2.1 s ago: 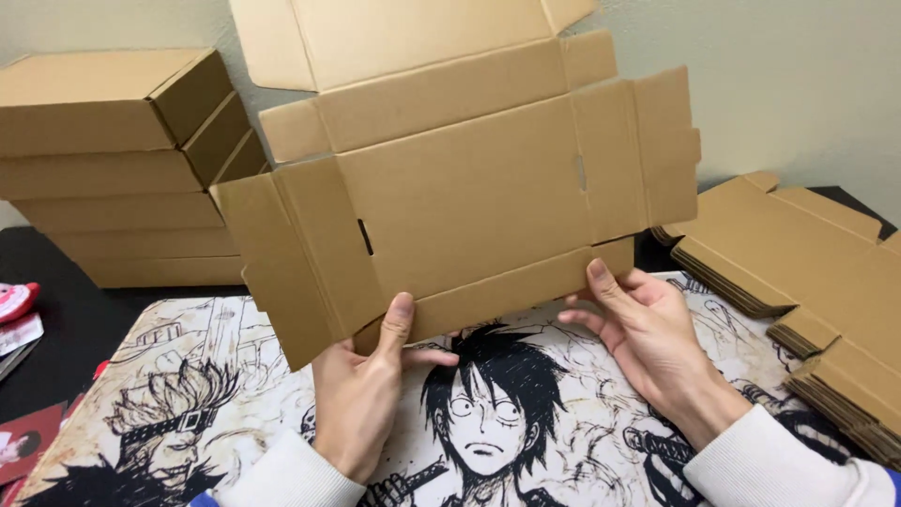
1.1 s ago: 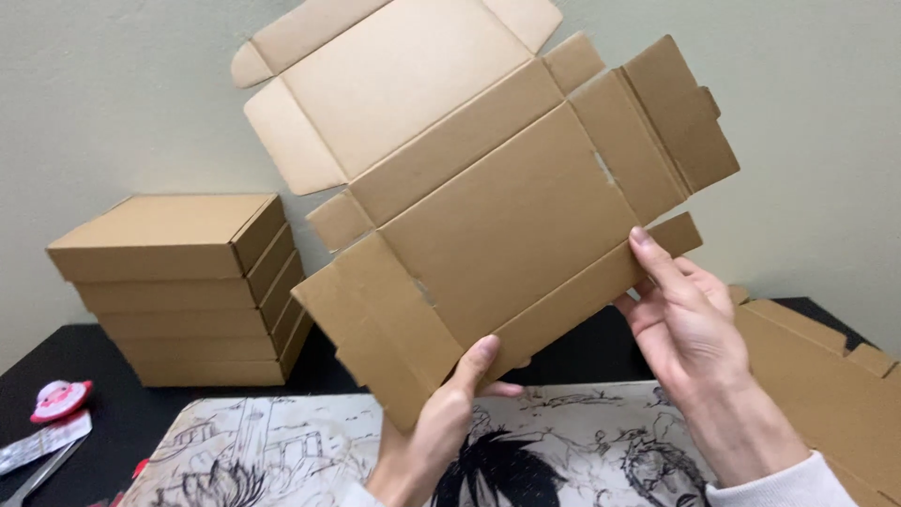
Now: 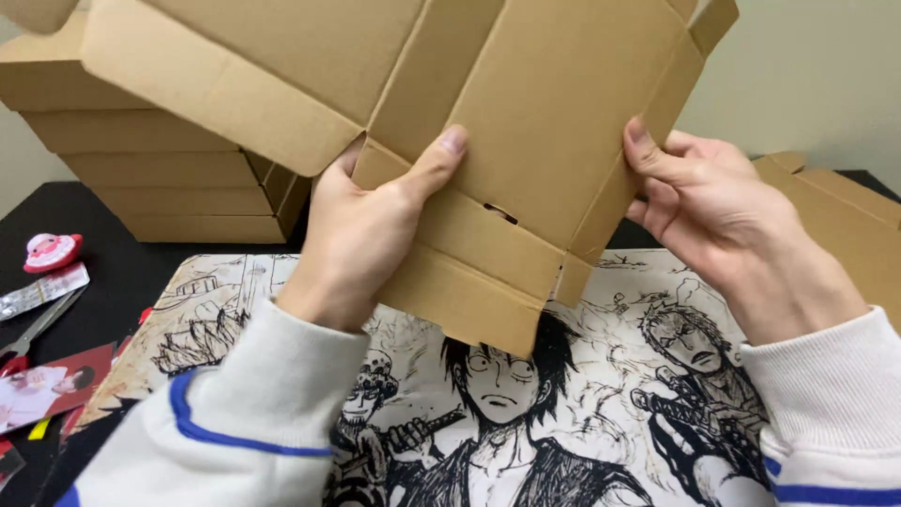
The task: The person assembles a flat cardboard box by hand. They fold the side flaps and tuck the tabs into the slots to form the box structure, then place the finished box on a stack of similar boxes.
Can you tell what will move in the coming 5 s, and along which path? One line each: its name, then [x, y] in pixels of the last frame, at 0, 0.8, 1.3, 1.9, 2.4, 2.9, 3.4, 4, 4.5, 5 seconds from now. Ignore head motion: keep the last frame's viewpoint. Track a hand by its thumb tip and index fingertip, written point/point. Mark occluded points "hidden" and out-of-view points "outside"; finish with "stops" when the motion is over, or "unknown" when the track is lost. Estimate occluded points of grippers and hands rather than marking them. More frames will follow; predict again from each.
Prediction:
flat brown cardboard box blank: [486, 49] [518, 49] [472, 157] [450, 124] [415, 125] [452, 119] [404, 112] [421, 70] [543, 61] [575, 77]
left hand: [457, 138]/[444, 127] [514, 187]/[443, 209] [503, 266]/[500, 260] [492, 232]/[470, 244] [470, 218]/[470, 207] [505, 232]/[514, 210] [477, 206]/[480, 202] [487, 237]/[543, 172] [488, 193]/[459, 146] [510, 323]/[447, 259]
right hand: [625, 126]/[651, 145] [646, 136]/[652, 124] [596, 214]/[574, 208] [589, 211]/[566, 215] [612, 205]/[595, 224] [603, 211]/[591, 205] [584, 239]/[557, 221] [628, 171]/[599, 153] [674, 158]/[665, 148] [742, 99]/[727, 80]

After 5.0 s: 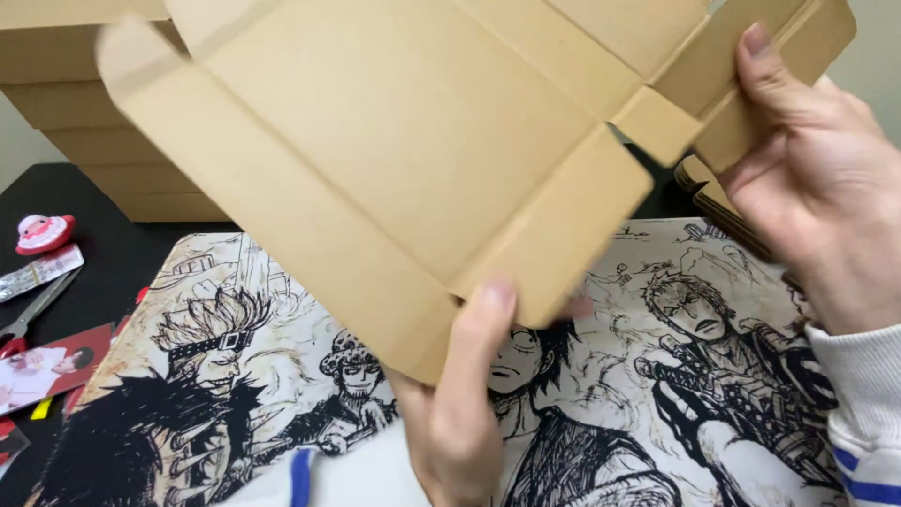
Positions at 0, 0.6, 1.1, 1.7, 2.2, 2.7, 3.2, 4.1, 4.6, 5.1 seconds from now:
flat brown cardboard box blank: [570, 28] [620, 61] [590, 54] [569, 50] [562, 45] [565, 55] [517, 36] [569, 59] [581, 37] [535, 50]
left hand: [503, 283]/[441, 224] [566, 296]/[582, 298] [548, 285]/[582, 331] [555, 285]/[594, 353] [553, 282]/[584, 354] [549, 275]/[573, 358] [566, 294]/[564, 362] [545, 311]/[550, 312] [561, 309]/[570, 325] [556, 310]/[549, 276]
right hand: [745, 49]/[730, 33] [791, 35]/[787, 16] [738, 65]/[700, 60] [636, 126]/[643, 118] [618, 127]/[606, 122] [592, 150]/[562, 142] [581, 174]/[559, 151] [700, 95]/[669, 93] [734, 81]/[710, 70] [722, 74]/[716, 45]

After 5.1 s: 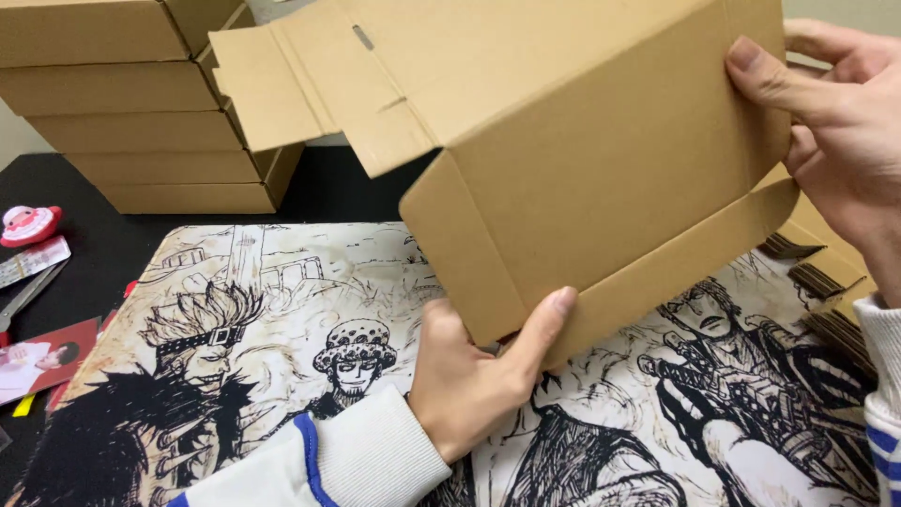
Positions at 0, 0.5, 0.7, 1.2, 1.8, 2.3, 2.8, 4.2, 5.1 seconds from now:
flat brown cardboard box blank: [542, 28] [487, 20] [467, 55] [440, 52] [431, 47] [391, 41] [357, 40] [408, 113] [368, 117]
left hand: [562, 299]/[554, 264] [557, 298]/[526, 242] [578, 316]/[557, 252] [574, 306]/[561, 256] [561, 297]/[551, 252] [552, 289]/[526, 241] [545, 283]/[521, 233] [584, 329]/[573, 291] [561, 290]/[529, 261]
right hand: [736, 55]/[728, 26] [722, 83]/[688, 82] [728, 78]/[698, 60] [703, 75]/[671, 87] [679, 95]/[657, 116] [664, 108]/[637, 128] [665, 107]/[647, 119] [645, 124]/[625, 123] [576, 191]/[544, 174]

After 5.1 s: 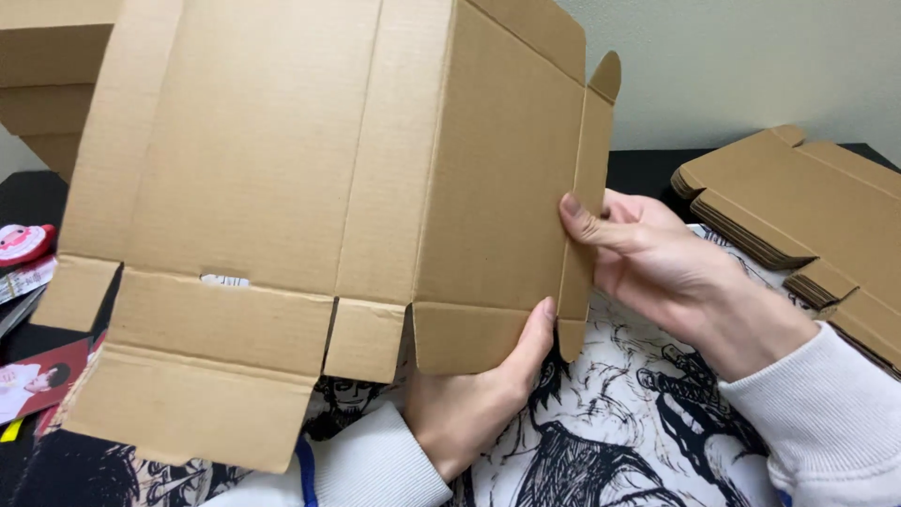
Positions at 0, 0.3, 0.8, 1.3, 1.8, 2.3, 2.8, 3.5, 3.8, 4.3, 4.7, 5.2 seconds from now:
flat brown cardboard box blank: [359, 134] [389, 128] [408, 120] [410, 134] [365, 137] [346, 160] [540, 111] [519, 105] [502, 96] [509, 101] [521, 84] [520, 64]
left hand: [552, 303]/[521, 275] [518, 286]/[508, 260] [494, 270]/[473, 256] [503, 266]/[498, 348] [459, 242]/[498, 292] [461, 242]/[501, 323] [578, 381]/[518, 257] [465, 249]/[450, 242] [458, 247]/[444, 244] [461, 249]/[447, 248] [481, 247]/[460, 239] [493, 246]/[459, 223]
right hand: [565, 205]/[535, 188] [583, 194]/[557, 180] [587, 209]/[558, 188] [608, 175]/[584, 162] [582, 218]/[564, 228] [565, 204]/[551, 203] [721, 129]/[721, 129] [676, 134]/[676, 139] [648, 143]/[657, 148] [607, 175]/[614, 173] [583, 182]/[577, 176] [556, 214]/[559, 194]

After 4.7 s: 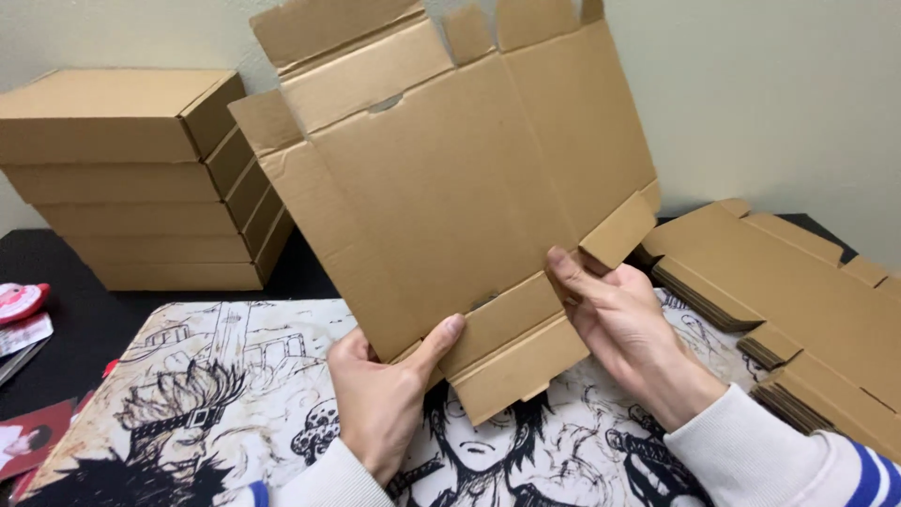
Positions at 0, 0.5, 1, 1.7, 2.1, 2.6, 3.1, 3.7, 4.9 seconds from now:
flat brown cardboard box blank: [496, 176] [494, 161] [422, 173] [430, 156] [445, 148] [487, 147] [506, 161] [475, 174] [470, 156]
left hand: [460, 320]/[441, 310] [471, 322]/[441, 296] [504, 357]/[493, 344] [457, 339]/[470, 311] [443, 308]/[457, 338] [450, 308]/[468, 335] [443, 304]/[463, 372] [423, 303]/[427, 311] [408, 291]/[419, 297]
right hand: [552, 260]/[548, 251] [529, 289]/[532, 269] [565, 252]/[558, 231] [563, 255]/[548, 240] [588, 250]/[583, 233] [588, 249]/[581, 237] [597, 251]/[592, 239] [582, 260]/[581, 251] [581, 264]/[575, 266]

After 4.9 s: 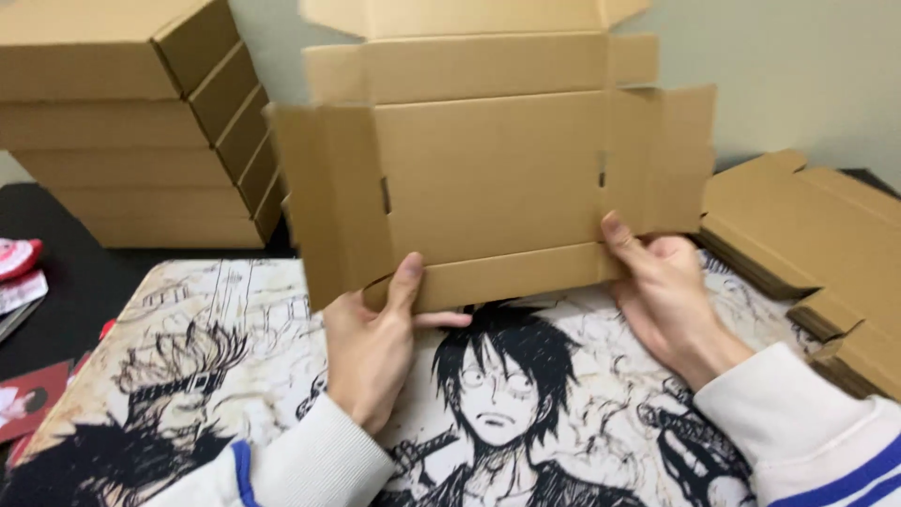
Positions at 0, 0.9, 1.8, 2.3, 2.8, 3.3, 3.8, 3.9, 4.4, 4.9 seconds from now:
flat brown cardboard box blank: [490, 101] [488, 120] [506, 104] [481, 97] [482, 104] [465, 103] [472, 93] stops
left hand: [419, 254]/[432, 261] [484, 304]/[507, 324] [475, 280]/[494, 293] [447, 271]/[428, 254] [462, 275]/[468, 280] [456, 278]/[418, 274] [446, 281]/[437, 266] [446, 263]/[419, 295] [446, 263]/[416, 303] [434, 260]/[452, 316]
right hand: [610, 225]/[602, 228] [628, 216]/[614, 215] [540, 270]/[551, 226] [551, 260]/[554, 243] [559, 255]/[548, 252] [561, 246]/[563, 240] [564, 249]/[574, 223] [565, 247]/[577, 220] [575, 239]/[583, 221] [575, 241]/[582, 228]

